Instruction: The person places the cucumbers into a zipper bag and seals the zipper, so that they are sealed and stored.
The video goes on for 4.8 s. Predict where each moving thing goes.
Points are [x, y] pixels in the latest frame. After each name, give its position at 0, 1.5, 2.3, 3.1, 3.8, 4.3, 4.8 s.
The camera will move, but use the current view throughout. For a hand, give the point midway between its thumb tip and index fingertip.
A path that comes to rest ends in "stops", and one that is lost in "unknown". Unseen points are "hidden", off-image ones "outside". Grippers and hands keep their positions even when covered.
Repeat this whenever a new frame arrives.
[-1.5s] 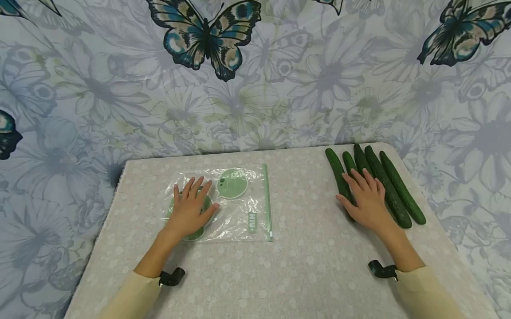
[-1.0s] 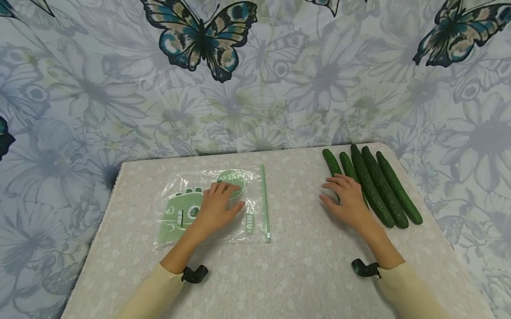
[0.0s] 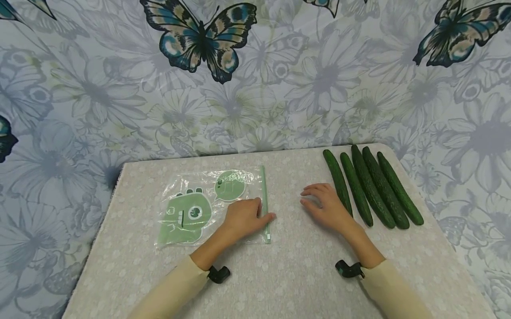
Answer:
left hand: [259, 215] [251, 215] [245, 208] [217, 196] [232, 198] [239, 193] [234, 189]
right hand: [295, 198] [256, 206] [260, 208] [265, 213] [265, 212] [275, 205] [317, 199]

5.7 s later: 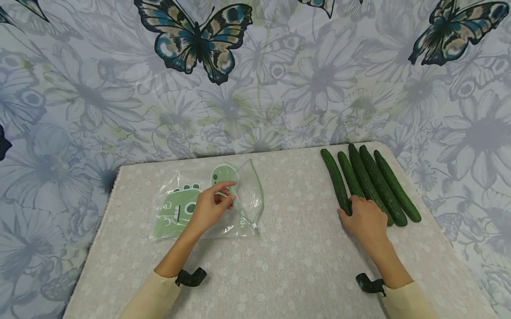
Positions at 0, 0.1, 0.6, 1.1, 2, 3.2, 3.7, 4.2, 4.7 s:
slender green cucumber: [339, 183] [338, 184] [341, 179] [352, 172] [350, 175] [297, 191] [275, 198] [256, 203] [243, 202]
left hand: [230, 190] [230, 190] [230, 190] [230, 191] [230, 191] [231, 190] [235, 189] [237, 185] [242, 183]
right hand: [339, 204] [339, 204] [342, 198] [363, 185] [369, 185] [319, 191] [296, 196] [279, 199] [263, 200]

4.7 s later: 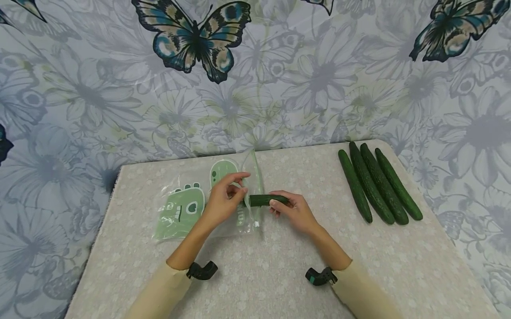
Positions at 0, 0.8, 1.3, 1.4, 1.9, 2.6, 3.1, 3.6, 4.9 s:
clear zipper bag with green dinosaur print: [208, 199] [208, 201] [207, 202] [207, 201] [206, 204] [204, 210] stops
slender green cucumber: [244, 201] [237, 204] [227, 206] [225, 207] [216, 224] [214, 230] stops
green cucumber: [354, 186] [354, 186] [354, 186] [354, 186] [354, 186] [354, 186] [354, 186] [354, 185] [366, 169]
left hand: [242, 182] [242, 185] [243, 182] [243, 181] [246, 181] [237, 195] [225, 198] stops
right hand: [263, 199] [268, 199] [253, 199] [250, 201] [244, 219] [284, 207] [352, 206] [361, 213] [388, 188]

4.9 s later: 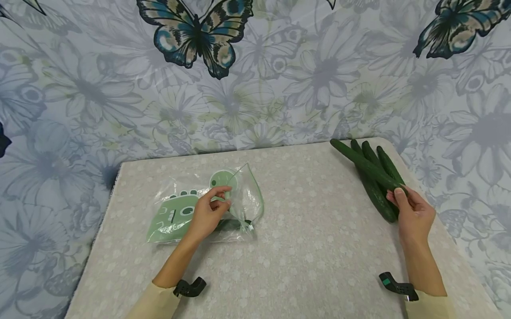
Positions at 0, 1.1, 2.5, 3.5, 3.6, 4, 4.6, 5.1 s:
green cucumber: [368, 167] [335, 176] [278, 202] [243, 206] [239, 207] [226, 213] [221, 214] [214, 213]
left hand: [225, 195] [226, 194] [230, 193] [232, 191] stops
right hand: [390, 186] [365, 189] [308, 197] [266, 203] [262, 203] [250, 209] [249, 208] [239, 206]

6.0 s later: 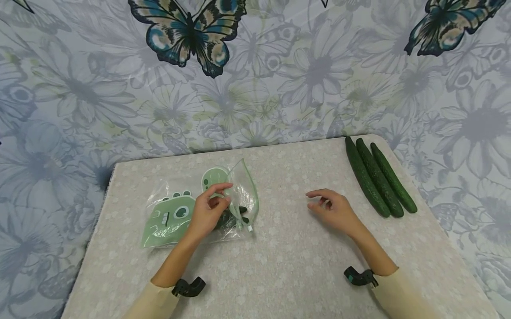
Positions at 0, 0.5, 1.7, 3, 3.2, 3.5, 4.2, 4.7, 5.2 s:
long dark green cucumber with stem: [364, 178] [364, 178] [373, 173] [361, 176] [356, 177] [347, 181] [317, 188] [294, 193] [271, 194]
right hand: [301, 201] [360, 196] [382, 192] [393, 187] [391, 186] [384, 186] [356, 183] [330, 180] [306, 178]

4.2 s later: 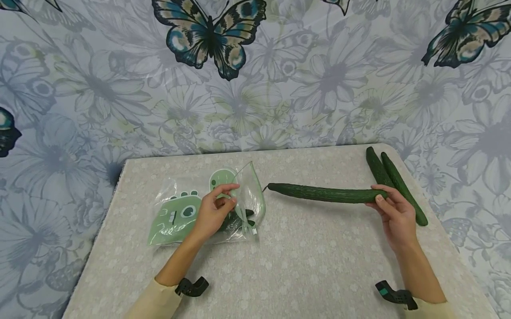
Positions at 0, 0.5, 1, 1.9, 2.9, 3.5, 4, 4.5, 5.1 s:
long dark green cucumber with stem: [327, 195] [304, 198] [280, 199] [249, 197] [221, 202] [218, 204] [206, 203] [202, 206] [202, 207]
right hand: [367, 192] [340, 187] [315, 184] [281, 182] [245, 189] [246, 193] [240, 196] [245, 206] [265, 201]

